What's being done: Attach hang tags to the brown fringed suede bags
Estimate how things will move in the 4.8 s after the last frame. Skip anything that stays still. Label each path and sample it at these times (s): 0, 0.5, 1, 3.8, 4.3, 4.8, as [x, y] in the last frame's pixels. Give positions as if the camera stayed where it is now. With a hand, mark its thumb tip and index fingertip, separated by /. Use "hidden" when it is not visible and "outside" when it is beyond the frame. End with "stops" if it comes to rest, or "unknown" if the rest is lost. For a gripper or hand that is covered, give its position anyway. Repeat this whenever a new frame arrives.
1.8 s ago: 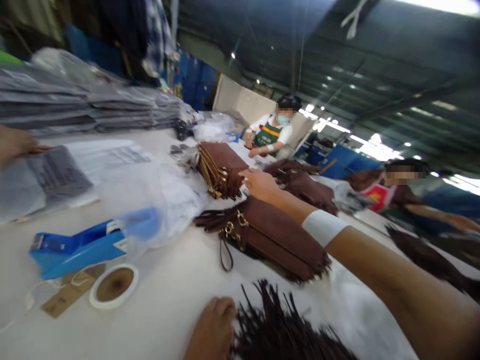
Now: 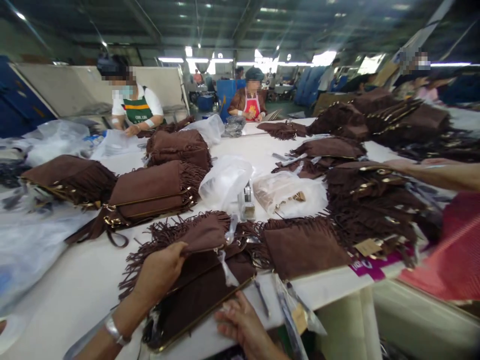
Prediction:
brown fringed suede bag: [201, 235] [201, 227] [68, 269] [184, 226] [195, 242] [185, 210]
brown fringed suede bag: [199, 266] [199, 266] [199, 266] [169, 248] [176, 277] [174, 226]
brown fringed suede bag: [203, 302] [203, 302] [203, 302] [192, 278] [208, 297] [169, 299]
left hand: [181, 254]/[186, 248] [187, 239]/[187, 240] [73, 230]/[82, 222] [191, 301]/[188, 279] [208, 310]/[197, 275] [139, 317]/[163, 291]
right hand: [229, 303]/[228, 292] [217, 303]/[214, 320] [202, 274]/[189, 261] [182, 233]/[171, 232] [195, 262]/[176, 260] [193, 222]/[188, 220]

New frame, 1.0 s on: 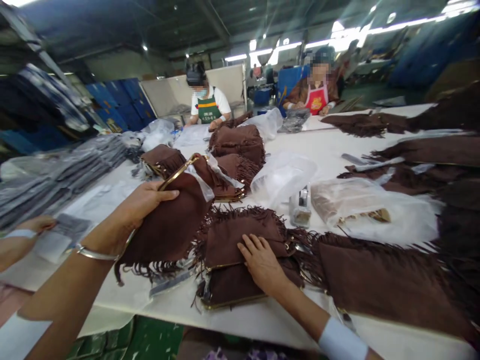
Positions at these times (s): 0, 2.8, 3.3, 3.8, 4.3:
brown fringed suede bag: [167, 225] [238, 215] [245, 232] [241, 201] [255, 210]
brown fringed suede bag: [240, 240] [226, 230] [229, 256] [233, 213] [252, 225]
brown fringed suede bag: [240, 283] [237, 264] [251, 287] [223, 273] [214, 274]
left hand: [173, 199]/[177, 195] [236, 283]/[235, 263] [250, 298]/[243, 262] [199, 276]/[217, 264] [210, 275]/[208, 275]
right hand: [250, 264]/[239, 247] [236, 221]/[227, 218] [244, 250]/[229, 243] [249, 214]/[244, 210] [250, 210]/[251, 206]

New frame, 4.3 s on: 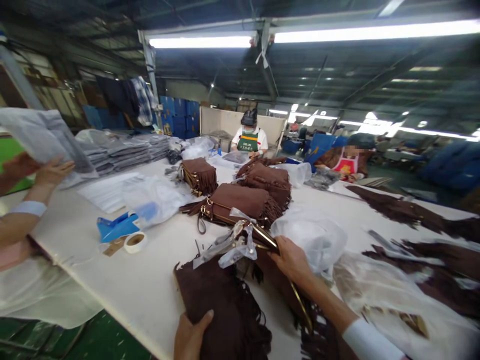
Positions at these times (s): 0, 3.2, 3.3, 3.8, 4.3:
brown fringed suede bag: [276, 255] [240, 269] [235, 273] stops
right hand: [273, 253]/[275, 250] [290, 311]/[296, 285] [307, 354]/[308, 318] [302, 358]/[294, 324] unknown

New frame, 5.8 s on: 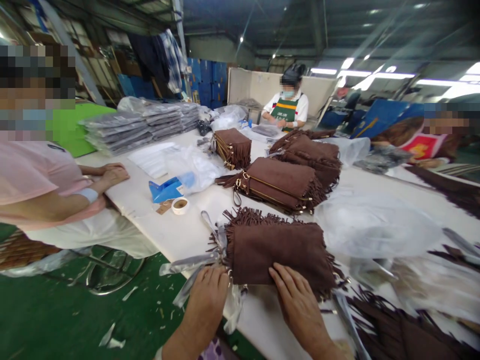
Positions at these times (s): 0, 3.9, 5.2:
left hand: [223, 286]/[229, 283] [367, 309]/[341, 269] [274, 351]/[279, 357]
right hand: [286, 289]/[271, 270] outside/[460, 325] unknown

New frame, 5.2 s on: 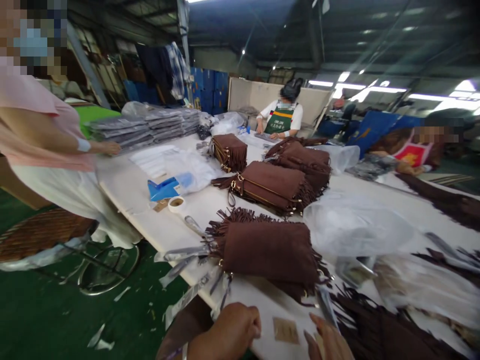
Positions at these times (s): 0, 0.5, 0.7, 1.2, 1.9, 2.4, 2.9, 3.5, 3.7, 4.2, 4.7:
left hand: [254, 333]/[258, 338] [209, 245]/[217, 252] [225, 268]/[222, 274] [223, 291]/[221, 289] [214, 269]/[218, 270] [212, 270]/[220, 260] [209, 256]/[215, 267] [203, 252]/[208, 259] [203, 251]/[210, 258] [208, 252]/[211, 252] [211, 255]/[213, 261]

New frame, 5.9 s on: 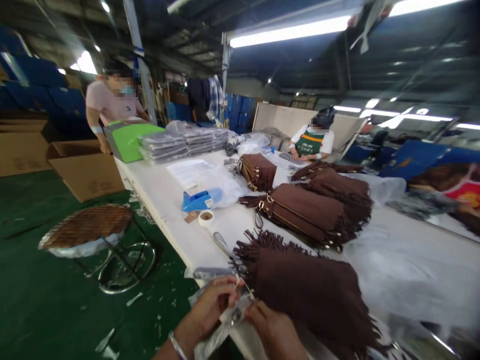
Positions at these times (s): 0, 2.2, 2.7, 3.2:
brown fringed suede bag: [307, 292] [296, 287] [205, 264] [215, 235]
left hand: [236, 290]/[241, 285] [277, 323]/[280, 277] [200, 258]/[198, 258] [220, 218]/[221, 220]
right hand: [253, 316]/[246, 317] [307, 300]/[305, 305] [240, 227]/[240, 222] [217, 287]/[218, 282]

